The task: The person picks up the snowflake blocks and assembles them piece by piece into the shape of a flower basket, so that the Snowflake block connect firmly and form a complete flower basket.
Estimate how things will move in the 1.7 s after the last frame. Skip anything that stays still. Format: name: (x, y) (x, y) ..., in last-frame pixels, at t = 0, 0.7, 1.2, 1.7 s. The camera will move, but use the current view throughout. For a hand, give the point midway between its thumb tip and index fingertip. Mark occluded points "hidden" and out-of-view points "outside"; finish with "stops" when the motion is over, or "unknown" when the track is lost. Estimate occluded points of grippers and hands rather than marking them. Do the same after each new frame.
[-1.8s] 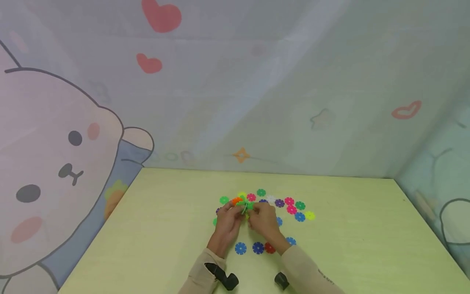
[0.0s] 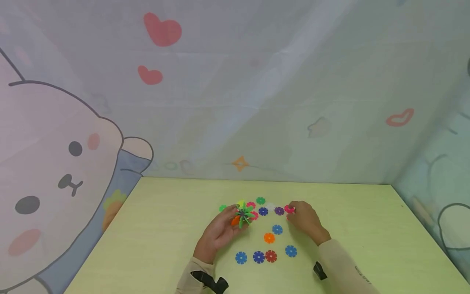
pink snowflake block: hidden (289, 219) (268, 218) (262, 220)

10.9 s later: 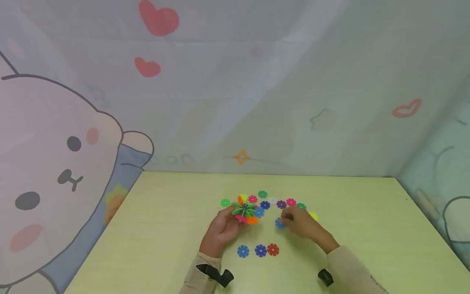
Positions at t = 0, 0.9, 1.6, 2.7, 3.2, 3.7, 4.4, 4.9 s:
pink snowflake block: (242, 219) (245, 222) (245, 224) (245, 224) (243, 223) (244, 223) (236, 209) (234, 213)
orange snowflake block: (253, 220) (255, 226) (255, 228) (256, 229) (254, 228) (255, 229) (243, 218) (241, 222)
light blue snowflake block: (259, 212) (264, 220) (264, 221) (264, 222) (263, 221) (263, 223) (254, 219) (251, 221)
light blue snowflake block: (280, 223) (267, 208) (267, 210) (265, 212) (264, 211) (263, 214) (260, 213) (256, 212)
right hand: (277, 218) (265, 204) (264, 205) (264, 207) (262, 206) (261, 208) (259, 207) (256, 208)

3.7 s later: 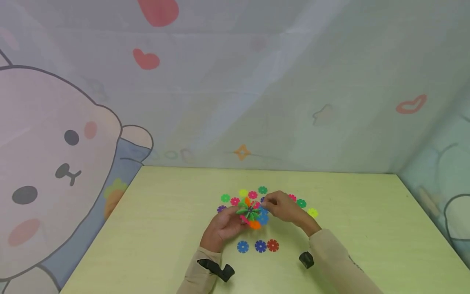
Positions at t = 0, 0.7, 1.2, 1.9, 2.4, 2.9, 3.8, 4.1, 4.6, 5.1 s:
green-centered snowflake block assembly: (250, 211) (246, 203) (243, 204) (232, 198) (232, 199) (244, 205) (249, 208) (245, 204) stops
pink snowflake block: (244, 219) (236, 205) (234, 209) (223, 205) (221, 203) (232, 208) (238, 209) (234, 206) stops
orange snowflake block: (255, 225) (243, 215) (241, 218) (231, 213) (229, 212) (239, 217) (243, 220) (239, 215) stops
light blue snowflake block: (264, 220) (254, 216) (251, 217) (242, 211) (240, 211) (250, 219) (255, 221) (251, 218) stops
light blue snowflake block: (264, 211) (260, 209) (257, 209) (247, 203) (246, 203) (258, 212) (263, 214) (258, 212) stops
light blue snowflake block: (243, 247) (243, 247) (243, 247) (243, 250) (247, 244) (261, 201) (262, 204) (258, 201) stops
left hand: (244, 202) (239, 197) (237, 198) (228, 192) (227, 192) (237, 198) (244, 197) (239, 195) stops
right hand: (262, 204) (259, 204) (256, 204) (240, 247) (246, 235) (261, 198) (261, 199) (261, 194) (263, 196) (261, 202)

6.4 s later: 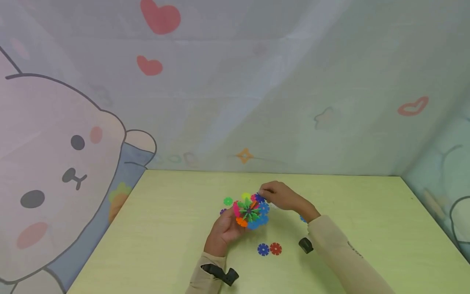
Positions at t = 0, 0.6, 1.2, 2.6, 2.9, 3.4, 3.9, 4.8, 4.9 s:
green-centered snowflake block assembly: (249, 211) (251, 212) (251, 210) (250, 201) (248, 201) (246, 204) (245, 205) (251, 207) (251, 208)
pink snowflake block: (236, 210) (237, 208) (238, 206) (243, 188) (241, 187) (239, 190) (240, 191) (246, 192) (247, 192)
orange snowflake block: (242, 222) (241, 221) (241, 217) (238, 196) (236, 194) (233, 198) (233, 197) (239, 197) (240, 197)
light blue snowflake block: (253, 225) (253, 225) (252, 222) (241, 209) (239, 207) (236, 209) (234, 210) (237, 208) (238, 208)
light blue snowflake block: (263, 220) (263, 221) (262, 218) (250, 214) (249, 212) (247, 216) stops
light blue snowflake block: (264, 208) (264, 210) (265, 209) (261, 209) (259, 208) (257, 211) (254, 216) stops
dark blue snowflake block: (260, 198) (259, 199) (261, 200) (265, 201) (263, 200) (261, 203) (262, 208) (265, 211) (266, 211)
light blue snowflake block: (304, 218) (304, 218) (304, 218) (304, 218) (304, 218) (304, 218) (292, 213) (266, 202) (266, 202)
right hand: (259, 193) (257, 196) (258, 197) (266, 198) (275, 198) (298, 216) (287, 205) (265, 197) (265, 197)

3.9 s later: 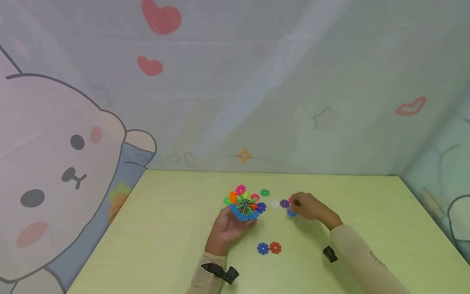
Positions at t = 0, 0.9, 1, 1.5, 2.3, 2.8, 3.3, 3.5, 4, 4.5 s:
green-centered snowflake block assembly: (245, 205) (251, 207) (251, 207) (254, 207) (229, 198) (229, 198) (232, 201) (235, 202) (241, 206) (242, 207)
pink snowflake block: (240, 190) (246, 192) (247, 192) (251, 192) (224, 184) (224, 184) (228, 187) (233, 188) (241, 191) (242, 193)
orange snowflake block: (233, 197) (239, 197) (239, 197) (244, 196) (218, 189) (217, 189) (220, 191) (224, 192) (232, 193) (234, 195)
light blue snowflake block: (234, 209) (237, 207) (238, 207) (242, 208) (217, 201) (216, 200) (218, 202) (221, 203) (227, 204) (228, 205)
light blue snowflake block: (243, 217) (245, 216) (245, 216) (249, 217) (225, 208) (224, 207) (227, 210) (228, 212) (233, 214) (233, 216)
light blue snowflake block: (254, 216) (256, 218) (256, 218) (260, 218) (235, 207) (235, 207) (237, 211) (239, 214) (244, 217) (244, 221)
dark blue snowflake block: (261, 207) (264, 211) (266, 211) (269, 211) (243, 201) (243, 201) (245, 205) (248, 209) (254, 214) (254, 217)
light blue snowflake block: (292, 212) (266, 201) (266, 201) (266, 202) (242, 191) (242, 191) (244, 195) (248, 198) (255, 203) (256, 207)
pink snowflake block: hidden hidden hidden hidden (257, 208) (257, 208) (257, 202) (256, 187) (252, 193) (254, 196)
left hand: (241, 198) (245, 196) (245, 195) (248, 198) (225, 191) (224, 191) (227, 191) (229, 190) (236, 193) (237, 193)
right hand: (287, 205) (265, 197) (265, 197) (265, 198) (266, 197) (254, 207) (255, 198) (253, 185) (248, 188) (249, 190)

